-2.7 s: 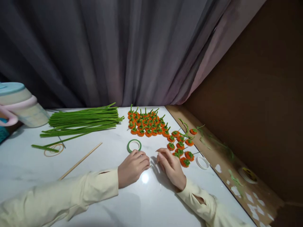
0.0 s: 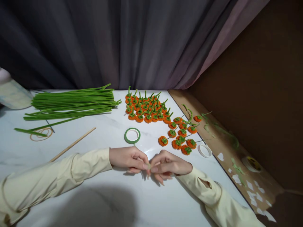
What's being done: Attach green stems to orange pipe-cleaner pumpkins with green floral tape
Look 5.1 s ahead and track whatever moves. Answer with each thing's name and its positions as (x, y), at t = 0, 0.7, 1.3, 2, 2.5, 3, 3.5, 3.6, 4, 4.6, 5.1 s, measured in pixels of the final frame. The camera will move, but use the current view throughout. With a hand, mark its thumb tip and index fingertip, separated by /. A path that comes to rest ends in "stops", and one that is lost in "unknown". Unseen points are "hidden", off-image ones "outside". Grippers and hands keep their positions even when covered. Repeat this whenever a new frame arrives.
scrap of pale green tape: hidden hidden hidden hidden hidden hidden hidden hidden hidden (118, 185) (172, 188)
left hand: (151, 168)/(147, 175) (153, 169)/(146, 174) (127, 166)/(123, 166) (124, 169)/(121, 169) (125, 166)/(123, 169) (126, 179)/(122, 179) (125, 179)/(123, 182) (124, 183)/(122, 184) (121, 184)/(119, 186) (117, 161)/(117, 166) (119, 160)/(115, 163)
right hand: (152, 171)/(150, 178) (152, 170)/(150, 179) (130, 165)/(137, 169) (134, 167)/(136, 174) (124, 169)/(131, 176) (123, 182)/(140, 181) (126, 187)/(144, 182) (127, 189)/(144, 185) (130, 191)/(143, 188) (126, 181)/(120, 187) unknown

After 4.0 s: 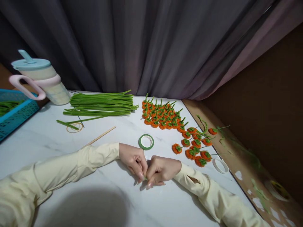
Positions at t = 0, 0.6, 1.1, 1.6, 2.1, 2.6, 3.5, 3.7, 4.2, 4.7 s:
scrap of pale green tape: hidden (145, 180) (193, 194) (241, 208) (285, 220) (278, 212) (273, 203) (280, 203) (282, 207) (282, 207)
left hand: (143, 181)/(139, 184) (139, 161)/(138, 165) (141, 160)/(136, 162) (142, 157)/(136, 159) (143, 157)/(136, 159) (142, 157)/(137, 160) (142, 158)/(136, 160) (142, 158)/(136, 160) (142, 157)/(137, 161) (138, 149)/(149, 151)
right hand: (148, 191)/(159, 191) (147, 180)/(139, 185) unknown

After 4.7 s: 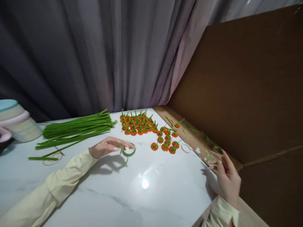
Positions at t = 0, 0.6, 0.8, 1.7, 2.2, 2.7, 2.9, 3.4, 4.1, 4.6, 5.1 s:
green floral tape roll: (128, 149) (128, 149) (128, 149) (132, 149) (138, 164) (132, 192) (134, 193) (148, 182) stops
orange pipe-cleaner pumpkin with green stem: hidden hidden hidden hidden hidden hidden hidden hidden (159, 127) (118, 154) (119, 156)
left hand: (119, 151)/(127, 150) (112, 152)/(131, 143) (111, 143)/(126, 133) (129, 151)/(129, 152) (136, 172)/(135, 170) (122, 144)/(125, 143) (125, 137)/(126, 136) (148, 133)/(149, 132) (160, 127)/(160, 129) (124, 148)/(121, 153) (119, 157)/(121, 154)
right hand: (216, 157)/(219, 148) (120, 152)/(113, 155) (128, 149)/(124, 153) (127, 209)/(133, 207) (92, 226)/(99, 220) (97, 166)/(100, 166) (104, 165)/(106, 169) (120, 174)/(119, 179) (123, 184)/(121, 183) (125, 170)/(125, 171) (123, 158)/(124, 164)

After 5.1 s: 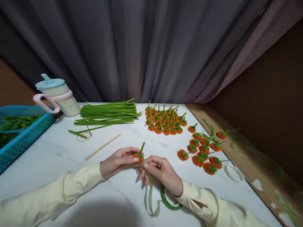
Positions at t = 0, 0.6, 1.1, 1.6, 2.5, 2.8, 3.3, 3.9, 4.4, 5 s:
green floral tape roll: (170, 199) (170, 199) (169, 185) (166, 193) (166, 198) (165, 197) (155, 172) (153, 172) (154, 173) (152, 166)
orange pipe-cleaner pumpkin with green stem: (139, 158) (131, 153) (149, 224) (160, 214) (156, 222) (153, 212) (156, 186) (139, 158) hidden hidden
left hand: (139, 160)/(141, 154) (133, 151)/(134, 150) outside/(149, 213) outside/(160, 209) outside/(158, 208) (156, 220)/(155, 202) (161, 189)/(154, 181) (136, 155)/(142, 156) (149, 165)/(143, 167) (147, 159)/(144, 164)
right hand: (144, 164)/(143, 170) (145, 162)/(143, 163) (144, 144)/(146, 146) (168, 134)/(165, 135) (170, 148)/(171, 149) (170, 147)/(170, 148) (168, 147)/(169, 149) (167, 147)/(168, 149) (168, 145)/(169, 148) (162, 146)/(164, 149)

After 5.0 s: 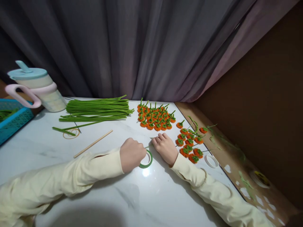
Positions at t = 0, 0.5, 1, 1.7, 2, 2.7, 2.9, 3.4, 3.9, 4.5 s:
green floral tape roll: (145, 158) (145, 161) (151, 163) (150, 162) (154, 170) (159, 179) stops
orange pipe-cleaner pumpkin with green stem: hidden hidden hidden hidden (144, 182) (130, 150) (130, 148) (134, 155) (135, 158) (134, 159)
left hand: (141, 153)/(138, 158) (140, 161)/(137, 164) (161, 176)/(159, 177) (150, 173)/(152, 177) (165, 183)/(165, 182) (130, 153)/(132, 148) (131, 147)/(134, 143) (136, 154)/(136, 154) (133, 156)/(138, 154) (137, 154)/(137, 153)
right hand: (154, 141)/(156, 143) (155, 141)/(157, 143) (151, 142)/(150, 145) (146, 146)/(144, 149) (139, 153)/(140, 154) (145, 153)/(145, 156) (144, 154)/(144, 158) (141, 156)/(141, 160) (140, 158)/(140, 158) (140, 157)/(139, 161)

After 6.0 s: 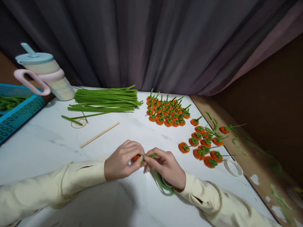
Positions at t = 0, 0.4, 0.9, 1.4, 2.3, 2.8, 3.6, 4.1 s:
left hand: (142, 157)/(145, 160) (141, 158)/(145, 159) (141, 162)/(144, 154) (139, 163)/(144, 154) (140, 161)/(147, 156) (139, 161)/(146, 159) stops
right hand: (145, 159)/(145, 161) (146, 157)/(146, 160) (149, 157)/(148, 155) (149, 156)/(148, 156) (149, 158)/(149, 156) (149, 162)/(150, 151) (148, 163)/(147, 155) (148, 162)/(147, 157)

